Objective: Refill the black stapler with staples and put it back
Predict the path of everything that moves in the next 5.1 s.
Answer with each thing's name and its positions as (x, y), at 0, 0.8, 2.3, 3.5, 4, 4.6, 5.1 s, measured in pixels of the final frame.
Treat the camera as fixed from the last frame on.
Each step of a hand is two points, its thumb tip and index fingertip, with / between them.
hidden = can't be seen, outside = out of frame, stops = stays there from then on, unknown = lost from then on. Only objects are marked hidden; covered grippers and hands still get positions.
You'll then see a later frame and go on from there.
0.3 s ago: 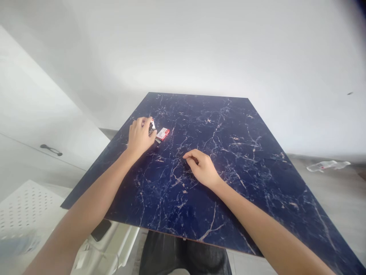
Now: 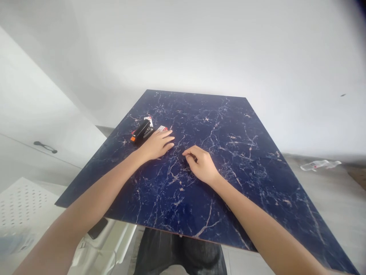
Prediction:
black stapler with orange end: (141, 131) (141, 131) (141, 131) (143, 134) (171, 155) (178, 152) (176, 149)
red and white staple box: (162, 130) (158, 129) (158, 129) (158, 129) (196, 155) (197, 170) (198, 155)
small white box with black picture: (149, 121) (149, 121) (149, 121) (149, 121) (192, 146) (193, 141) (193, 141)
silver strip of staples: (156, 139) (156, 139) (156, 139) (156, 139) (186, 162) (185, 170) (185, 170)
left hand: (172, 143)/(175, 138) (195, 173)/(202, 154) (191, 168)/(195, 153) (148, 128)/(151, 119) (176, 163)/(186, 145) (178, 157)/(182, 147) (173, 154)/(177, 145)
right hand: (190, 156)/(183, 156) (189, 178)/(189, 150) (184, 176)/(187, 151) (186, 173)/(188, 155) (199, 157)/(202, 140) (199, 161)/(202, 166) (198, 163)/(196, 165)

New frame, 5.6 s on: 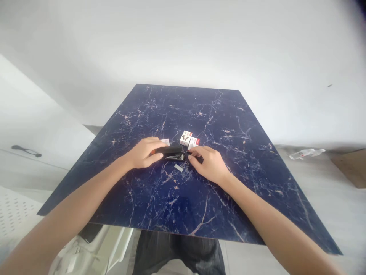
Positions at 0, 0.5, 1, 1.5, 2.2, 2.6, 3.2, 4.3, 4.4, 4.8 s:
black stapler with orange end: (171, 152) (174, 152) (172, 152) (171, 152) (176, 150) (176, 150) (175, 152) (180, 151) stops
silver strip of staples: (178, 167) (178, 167) (178, 167) (177, 169) (180, 162) (179, 164) (188, 154) (189, 153) (186, 161) (184, 165)
left hand: (165, 154)/(168, 150) (169, 153)/(175, 143) (170, 157)/(170, 151) (170, 157)/(170, 151) (177, 165)/(180, 165) (176, 166)/(179, 168) (165, 149)/(170, 149) (174, 158)/(181, 154) (178, 163)/(185, 160) (183, 169)/(184, 166)
right hand: (192, 157)/(189, 153) (184, 159)/(184, 158) (203, 158)/(206, 160) (181, 170)/(180, 170) (184, 165)/(181, 166) (182, 169)/(180, 169) (194, 155)/(190, 155) (192, 153)/(190, 152) (188, 159)/(186, 158) (188, 160)/(184, 160)

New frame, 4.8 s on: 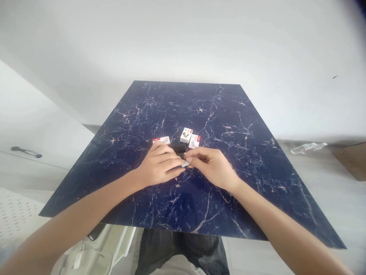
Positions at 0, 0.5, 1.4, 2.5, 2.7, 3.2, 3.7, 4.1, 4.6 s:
black stapler with orange end: (178, 147) (179, 149) (176, 150) (185, 152) (186, 154) (186, 154) (180, 163) (180, 163) (182, 165)
red and white staple box: (194, 141) (194, 141) (194, 141) (194, 141) (197, 138) (199, 135) (182, 147) (186, 147) (190, 148)
red and white staple box: (161, 141) (161, 141) (161, 141) (161, 141) (160, 142) (174, 163) (174, 170) stops
silver strip of staples: (185, 163) (191, 151) (189, 153) hidden hidden hidden hidden hidden hidden
left hand: (184, 167)/(185, 164) (171, 153)/(176, 152) (167, 146)/(170, 146) (182, 167)/(183, 145) (164, 146)/(169, 136) (174, 171)/(182, 152) (166, 158)/(180, 146) (172, 162)/(177, 155) (173, 167)/(179, 156)
right hand: (188, 158)/(185, 158) (198, 150)/(194, 149) (194, 154)/(191, 156) (192, 150)/(194, 145) (199, 146)/(201, 140) (197, 142)/(202, 138) (187, 148)/(183, 143) (186, 155)/(188, 146) (188, 154)/(191, 149)

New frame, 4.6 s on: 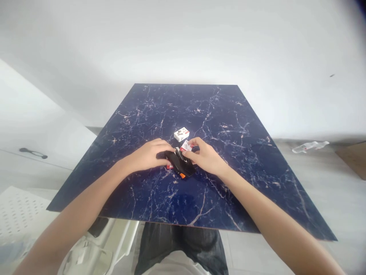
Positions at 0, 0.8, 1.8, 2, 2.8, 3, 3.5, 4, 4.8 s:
black stapler with orange end: (179, 163) (188, 151) (182, 154) (183, 153) (183, 152) (184, 153) (184, 154) (184, 155) (190, 146)
red and white staple box: (186, 147) (193, 133) (173, 158) (173, 159) (174, 160) (174, 160) (174, 160) (174, 162) (180, 155)
red and white staple box: (170, 166) (170, 166) (170, 166) (170, 166) (170, 166) (170, 166) (170, 166) (173, 172) (183, 165)
small white box with black picture: (181, 134) (181, 134) (181, 134) (181, 134) (181, 134) (182, 133) (173, 140) (174, 146) (181, 142)
left hand: (171, 164)/(176, 154) (172, 143)/(180, 126) (171, 167)/(172, 159) (171, 168)/(170, 160) (172, 146)/(174, 149) (170, 141)/(181, 132) (168, 143)/(175, 144) (172, 160)/(182, 143) (181, 168)/(186, 134)
right hand: (184, 152)/(188, 147) (191, 143)/(196, 133) (180, 161)/(183, 155) (178, 160)/(183, 154) (180, 156)/(184, 153) (190, 146)/(189, 148) (189, 148)/(187, 151) (189, 149)/(186, 153) (192, 159)/(190, 138)

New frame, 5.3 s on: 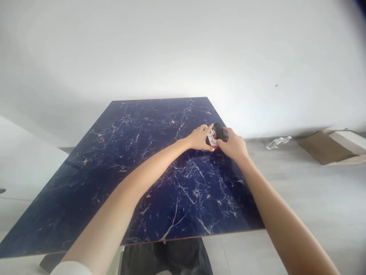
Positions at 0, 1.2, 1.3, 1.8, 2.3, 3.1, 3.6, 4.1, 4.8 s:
black stapler with orange end: (220, 134) (221, 134) (221, 134) (221, 134) (221, 134) (221, 134) (221, 134) (171, 135) (109, 137)
red and white staple box: (212, 140) (213, 140) (213, 140) (213, 140) (213, 140) (213, 140) (213, 140) (165, 143) (103, 147)
red and white staple box: (214, 147) (214, 146) (214, 146) (214, 146) (214, 146) (214, 146) (214, 146) (166, 149) (105, 154)
small white box with black picture: (213, 131) (209, 131) (209, 131) (209, 131) (209, 131) (209, 131) (209, 131) (162, 132) (107, 134)
left hand: (214, 150)/(213, 124) (163, 159)/(163, 159) (163, 158)/(163, 159) (161, 150)/(161, 136) (163, 154)/(170, 147) (161, 156)/(166, 154) (153, 154)/(160, 150) (135, 155)/(142, 153) (92, 139)/(98, 136)
right hand: (220, 141)/(221, 128) (157, 154)/(155, 151) (157, 154)/(155, 151) (154, 161)/(157, 134) (155, 162)/(153, 143) (157, 158)/(153, 145) (180, 135)/(182, 123) unknown

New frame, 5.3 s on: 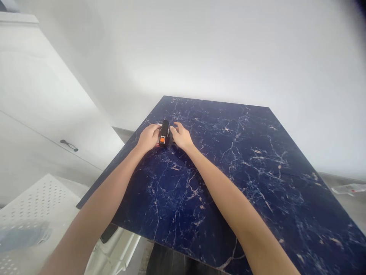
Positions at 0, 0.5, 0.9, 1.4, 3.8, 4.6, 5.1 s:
red and white staple box: (158, 138) (156, 137) (156, 137) (157, 137) hidden (174, 133) (174, 139)
left hand: (158, 130)/(163, 127) (158, 138)/(158, 132) (161, 144)/(164, 138) (164, 141)/(164, 140) unknown
right hand: (172, 126)/(173, 123) (171, 129)/(168, 129) (169, 135)/(169, 119) (173, 132)/(167, 127) (176, 133)/(175, 130) (174, 127)/(172, 125) (170, 128)/(169, 127)

